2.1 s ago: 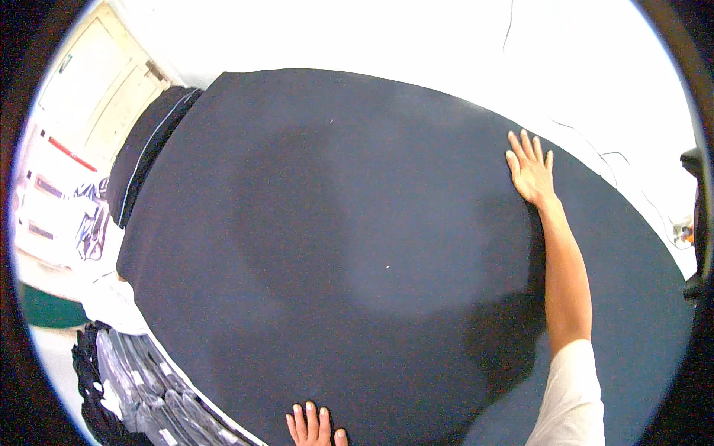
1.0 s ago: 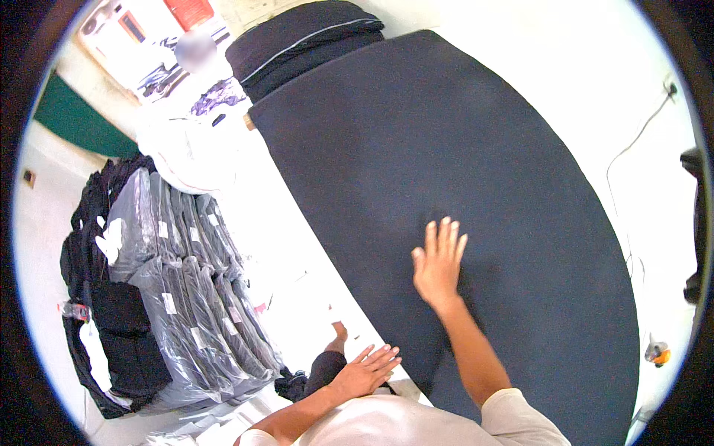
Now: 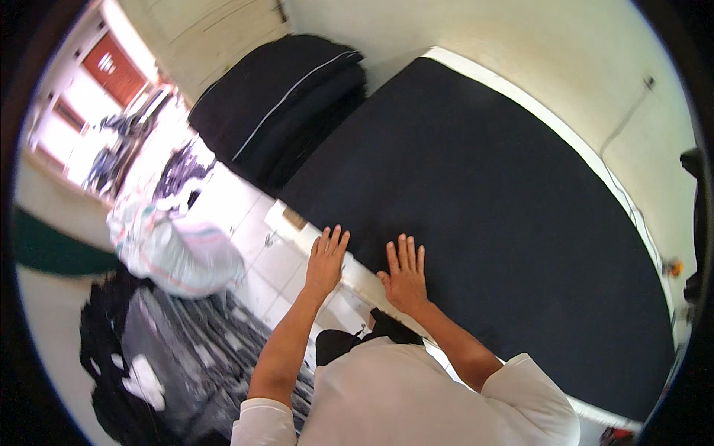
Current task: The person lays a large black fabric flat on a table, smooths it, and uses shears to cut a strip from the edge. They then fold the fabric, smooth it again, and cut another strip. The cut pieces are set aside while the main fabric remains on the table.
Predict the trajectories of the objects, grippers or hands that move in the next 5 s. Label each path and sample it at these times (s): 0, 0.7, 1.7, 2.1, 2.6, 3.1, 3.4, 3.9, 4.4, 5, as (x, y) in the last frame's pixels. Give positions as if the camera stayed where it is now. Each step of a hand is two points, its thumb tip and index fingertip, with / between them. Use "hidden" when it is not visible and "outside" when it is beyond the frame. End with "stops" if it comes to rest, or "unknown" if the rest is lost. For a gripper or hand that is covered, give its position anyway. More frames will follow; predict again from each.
black-handled shears: hidden hidden (376, 324) (399, 256) (331, 295) (346, 265) (349, 260) (360, 248) (372, 234) (386, 214)
large black fabric sheet: (491, 212) (459, 135) (401, 149) (401, 149) (401, 149) (401, 149) (401, 149) (401, 149) (430, 160) (461, 181)
left hand: (337, 257)/(346, 233) (351, 234)/(357, 230) (362, 226)/(371, 221) (366, 196)/(373, 178) (354, 243)/(367, 235) (352, 241)/(365, 236) (351, 242)/(363, 238) (347, 243)/(359, 240) (344, 244)/(356, 238) (349, 243)/(353, 241)
right hand: (375, 277)/(385, 246) (404, 279)/(413, 270) (351, 344)/(355, 341) (378, 276)/(380, 278) (300, 309)/(310, 316) (318, 274)/(320, 285) (324, 268)/(325, 280) (339, 253)/(338, 268) (354, 237)/(353, 257) (373, 218)/(370, 241)

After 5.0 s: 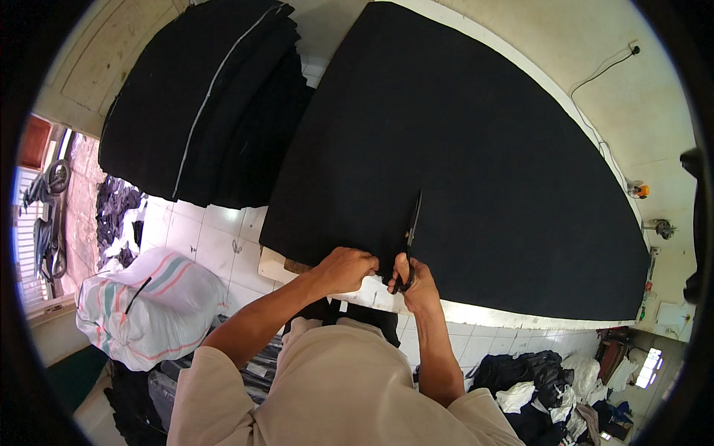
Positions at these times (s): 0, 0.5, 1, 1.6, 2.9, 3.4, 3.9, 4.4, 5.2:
black-handled shears: (409, 239) (419, 214) (429, 179) (438, 148) (449, 99) (453, 75) (456, 67) (458, 51) (462, 38)
large black fabric sheet: (474, 173) (529, 113) stops
left hand: (369, 275)/(371, 269) (374, 136)/(363, 108) unknown
right hand: (401, 253)/(395, 269) (411, 224)/(404, 244) (422, 193)/(415, 213) (433, 158)/(426, 181) (445, 95)/(444, 120) (453, 69)/(449, 91) (453, 56)/(453, 79) (457, 42)/(455, 61) (462, 26)/(459, 45)

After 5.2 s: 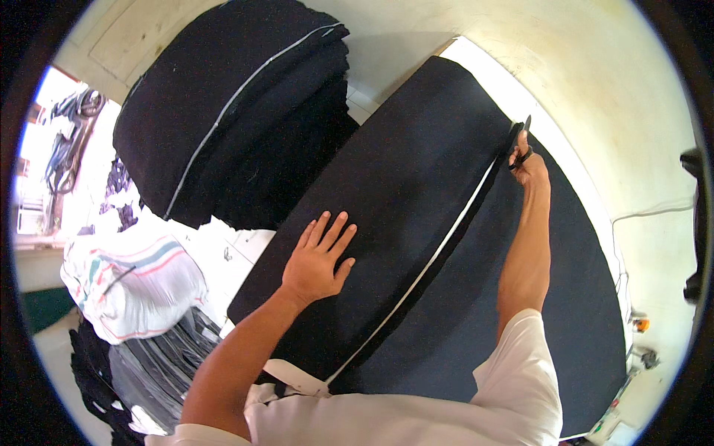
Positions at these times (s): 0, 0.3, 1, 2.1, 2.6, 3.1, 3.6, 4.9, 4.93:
black-handled shears: (522, 140) (495, 273) (445, 387) stops
long wooden plank: hidden hidden (339, 231) (339, 231) (339, 231) (339, 231) (341, 216) (445, 288) (445, 288)
black fabric strip: (382, 212) (382, 212) (358, 208) hidden outside hidden hidden hidden hidden
left hand: (350, 260)/(352, 226) (353, 254)/(355, 221) (396, 285)/(403, 277) outside (288, 398)/(302, 393) (272, 375)/(280, 367) (201, 293)/(205, 284) (180, 206)/(169, 184) (181, 207)/(170, 185)
right hand: (528, 126)/(516, 147) (488, 302)/(470, 292) (318, 363)/(343, 359) unknown

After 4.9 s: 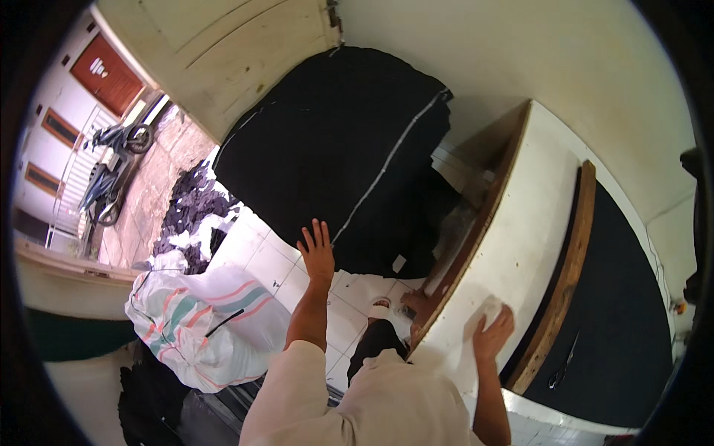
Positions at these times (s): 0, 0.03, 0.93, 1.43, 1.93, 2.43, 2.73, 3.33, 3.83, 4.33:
black fabric with white edge: (329, 145) (329, 145) (330, 152) (333, 153) (340, 159) (479, 177) (451, 189) (331, 158) (367, 152) (348, 153)
left hand: (331, 246)/(322, 223) (330, 247)/(322, 224) (311, 254)/(317, 259) (318, 246)/(318, 248) (419, 193)/(419, 186) (511, 328)/(525, 311) (348, 272)/(352, 263) (283, 208)/(280, 202) (435, 346)/(439, 342) (371, 170)/(367, 178)
right hand: (487, 317)/(505, 305) (483, 317)/(499, 305) (478, 317)/(487, 305) (476, 315)/(487, 303) (475, 315)/(486, 303) (507, 238)/(508, 218) (465, 255)/(461, 243) (434, 308)/(435, 295) (513, 246)/(506, 240) (442, 309)/(440, 305)

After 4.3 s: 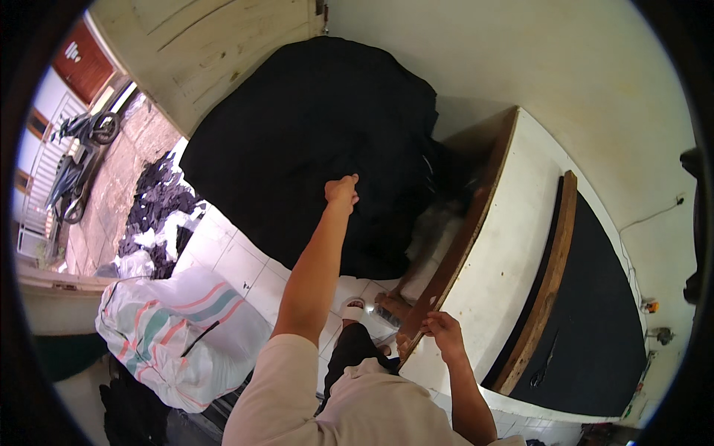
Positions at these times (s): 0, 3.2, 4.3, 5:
black fabric with white edge: (324, 151) hidden (561, 311) (580, 334)

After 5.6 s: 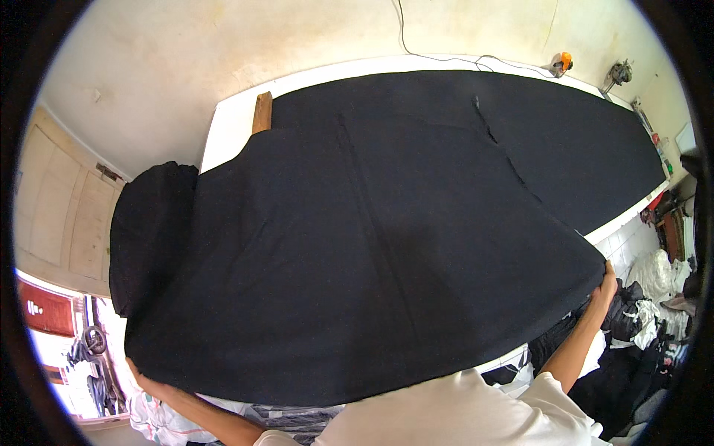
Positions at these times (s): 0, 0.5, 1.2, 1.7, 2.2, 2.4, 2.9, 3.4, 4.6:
black fabric with white edge: (363, 262) (372, 262) (372, 205) (383, 214) (380, 199) (382, 197) (393, 190) (393, 190) (388, 203)
left hand: (128, 356)/(135, 343) (98, 330)/(105, 325) (155, 195)/(155, 198) (156, 203)/(149, 213) (198, 170)/(195, 175) (304, 161)/(299, 149) (324, 155)/(317, 145) (408, 266)/(397, 247) (238, 273)/(247, 279)
right hand: (607, 260)/(600, 258) (640, 210)/(638, 206) (492, 120)/(491, 121) (487, 117)/(487, 120) (485, 118)/(485, 120) (487, 118)/(488, 118) (434, 137)/(433, 124) (439, 240)/(450, 220) (510, 217)/(508, 227)

